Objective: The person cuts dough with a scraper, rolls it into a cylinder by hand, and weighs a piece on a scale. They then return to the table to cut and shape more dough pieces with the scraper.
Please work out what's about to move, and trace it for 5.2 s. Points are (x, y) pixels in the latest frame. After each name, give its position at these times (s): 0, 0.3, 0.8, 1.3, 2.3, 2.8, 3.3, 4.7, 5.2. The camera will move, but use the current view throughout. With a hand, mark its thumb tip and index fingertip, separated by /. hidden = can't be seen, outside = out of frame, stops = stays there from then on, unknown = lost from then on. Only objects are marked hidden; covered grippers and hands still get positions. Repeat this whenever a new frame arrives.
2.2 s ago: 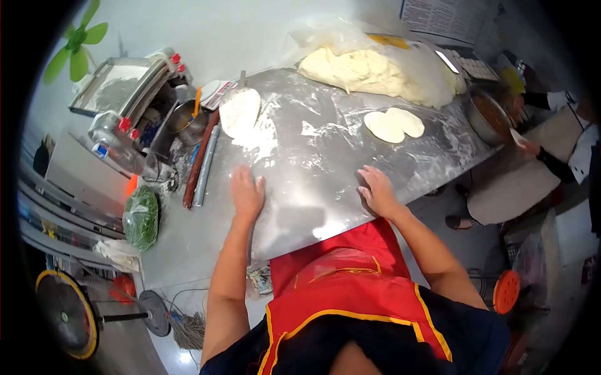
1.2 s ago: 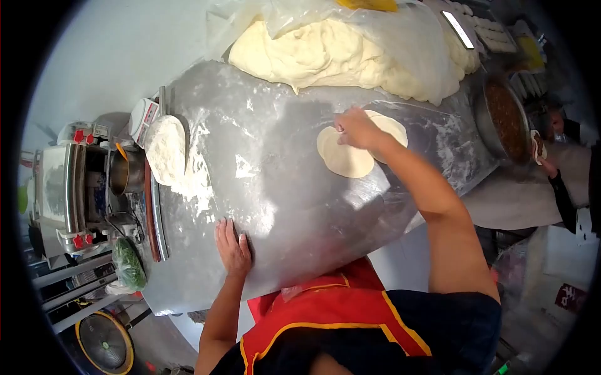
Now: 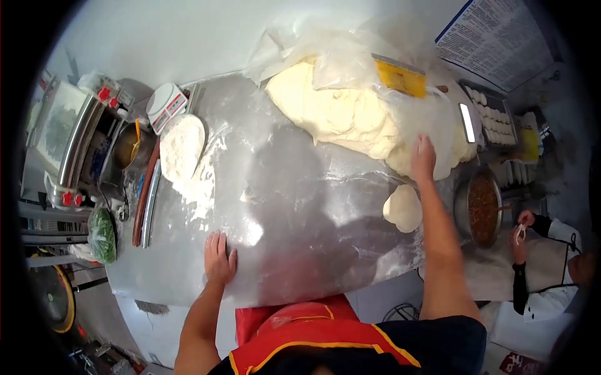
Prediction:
yellow dough scraper: (400, 76) (394, 72) (404, 53) (327, 199) (450, 249) (475, 247) (484, 225) (480, 138) (464, 139)
translucent plastic sheet: (394, 84) (394, 84) (394, 84) (394, 84) (394, 84) (421, 124) (424, 73) (410, 85) (410, 85)
left hand: (233, 253)/(223, 235) (232, 252)/(221, 234) (231, 252)/(221, 234) (232, 253)/(223, 236) (426, 193)/(438, 185) (447, 191)/(445, 190) (454, 66)/(440, 48) (447, 191)/(450, 168) (445, 175)/(446, 166)
right hand: (414, 143)/(419, 134) (405, 91)/(405, 75) (418, 68)/(422, 61) (338, 212)/(344, 207) (442, 254)/(437, 247) (465, 251)/(459, 247) (470, 234)/(466, 229) (477, 141)/(477, 131) (462, 144)/(458, 134)

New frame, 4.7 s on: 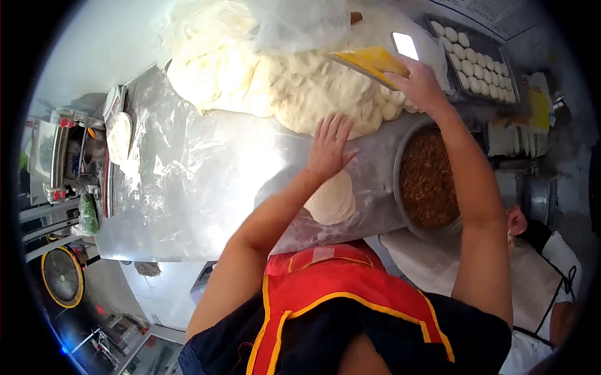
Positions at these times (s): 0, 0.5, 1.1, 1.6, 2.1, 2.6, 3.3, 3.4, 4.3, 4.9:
yellow dough scraper: (370, 64) (344, 73) (327, 98) (356, 95) (360, 104) (410, 119) (360, 156) (360, 147) (278, 90) (255, 84)
portion of dough: (324, 112) (325, 111) (319, 123) (328, 129) (322, 124) (325, 126) (323, 124) (319, 125) (267, 134) (261, 135)
left hand: (355, 152)/(351, 119) (366, 128)/(368, 116) (362, 147)/(368, 134) (331, 167)/(339, 160) (353, 149)/(358, 122) (350, 138)/(353, 128) (325, 122)/(331, 115) (320, 132)/(326, 123) (287, 146)/(258, 111) (291, 144)/(263, 110)
right hand: (388, 73)/(390, 59) (363, 80)/(360, 68) (348, 100)/(348, 98) (383, 101)/(381, 96) (383, 109)/(380, 105) (405, 128)/(417, 113) (359, 155)/(370, 152) (358, 145)/(367, 140) (303, 102)/(301, 84) (275, 80)/(273, 75)

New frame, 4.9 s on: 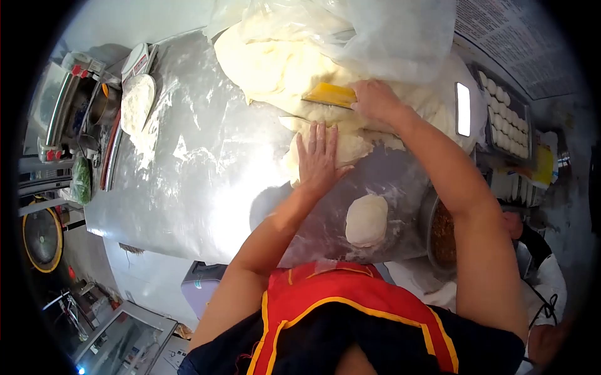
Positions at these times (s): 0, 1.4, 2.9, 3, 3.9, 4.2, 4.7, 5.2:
yellow dough scraper: (332, 95) (401, 179) (369, 136) (373, 139) (281, 102) (268, 131) (373, 173) (374, 228)
portion of dough: (324, 150) (329, 157) (268, 168) (262, 170) (258, 168) (265, 175) (263, 193) (279, 186)
left hand: (352, 168)/(335, 126) (367, 158)/(358, 120) (338, 153)/(334, 141) (324, 153)/(321, 149) (279, 167)/(247, 136) (238, 118)/(249, 126) (311, 218)/(314, 181) (306, 166)/(296, 143)
right hand: (356, 99)/(353, 92) (409, 178)/(418, 179) (391, 156)/(389, 144) (398, 162)/(395, 150) (302, 108)/(298, 103) (288, 150)/(291, 136) (371, 195)/(386, 182) (375, 248)/(387, 234)

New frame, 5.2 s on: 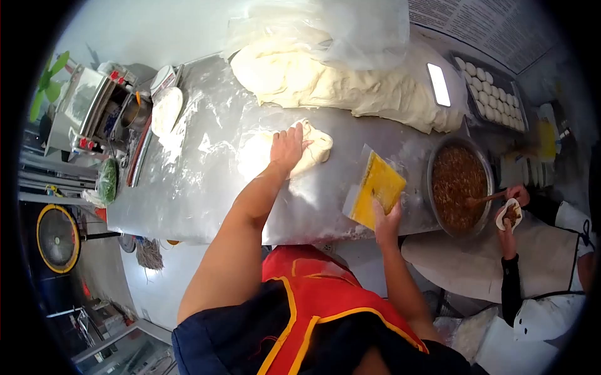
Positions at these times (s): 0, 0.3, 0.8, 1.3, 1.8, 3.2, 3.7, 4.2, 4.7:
yellow dough scraper: (376, 190) (361, 196) (256, 165) (206, 122) (207, 117) stops
portion of dough: (286, 153) (285, 137) (272, 132) (274, 145) (257, 156) (279, 168) (271, 164) (273, 162) (267, 171)
left hand: (309, 142)/(299, 125) (308, 119)/(299, 113) (230, 169)/(237, 168) (192, 126)/(187, 127) (222, 107)/(255, 116) (240, 153)/(272, 157) (248, 150)/(259, 152) (231, 149)/(235, 147) (269, 159)/(270, 148)
right hand: (376, 199)/(387, 190) (359, 201)/(371, 192) (248, 167)/(252, 159) (311, 117)/(329, 114) (296, 151)/(311, 144) (240, 186)/(244, 164) (302, 154)/(308, 145) (303, 134)/(308, 142) (275, 180)/(278, 172)

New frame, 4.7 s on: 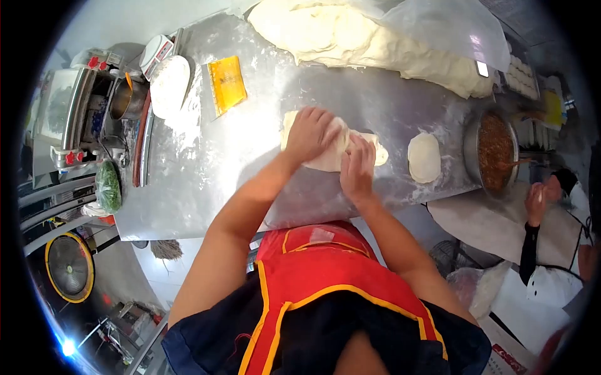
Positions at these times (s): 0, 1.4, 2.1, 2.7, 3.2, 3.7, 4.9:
portion of dough: (333, 145) (326, 101) (319, 84) (321, 137) (322, 105) (326, 173) (333, 211)
left hand: (335, 131)/(332, 117) (321, 76)/(315, 72) (305, 56)/(301, 57) (315, 142)/(309, 121) (307, 82)/(302, 82) (306, 180)/(301, 159) (317, 227)/(314, 208)
right hand: (345, 154)/(350, 146) (330, 85)/(333, 75) (323, 62)/(332, 61) (311, 149)/(319, 126) (312, 87)/(318, 79) (351, 176)/(351, 158) (359, 223)/(359, 205)

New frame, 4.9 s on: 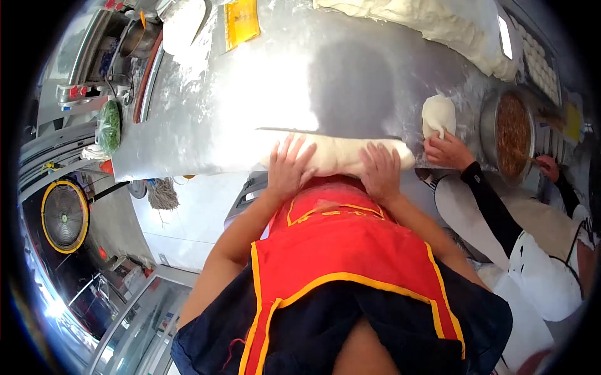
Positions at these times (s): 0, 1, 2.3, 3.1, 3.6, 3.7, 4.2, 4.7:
yellow dough scraper: (241, 22) (241, 22) (241, 22) (241, 22) (241, 22) (241, 22) (241, 16) (232, 9)
portion of dough: (335, 155) (313, 74) (330, 80) (326, 76) (318, 45) (318, 42) (313, 73) (314, 74)
left hand: (315, 168)/(314, 146) (284, 58)/(277, 53) (311, 45)/(307, 49) (297, 69)/(292, 51) (305, 31)/(299, 26) (303, 23)/(298, 21) (265, 29)/(236, 17) (230, 17)/(221, 18)
right hand: (362, 172)/(364, 150) (328, 60)/(330, 45) (375, 122)/(384, 104) (346, 106)/(350, 85) (327, 39)/(338, 26) (330, 28)/(340, 17) (331, 96)/(340, 81) (341, 104)/(352, 84)

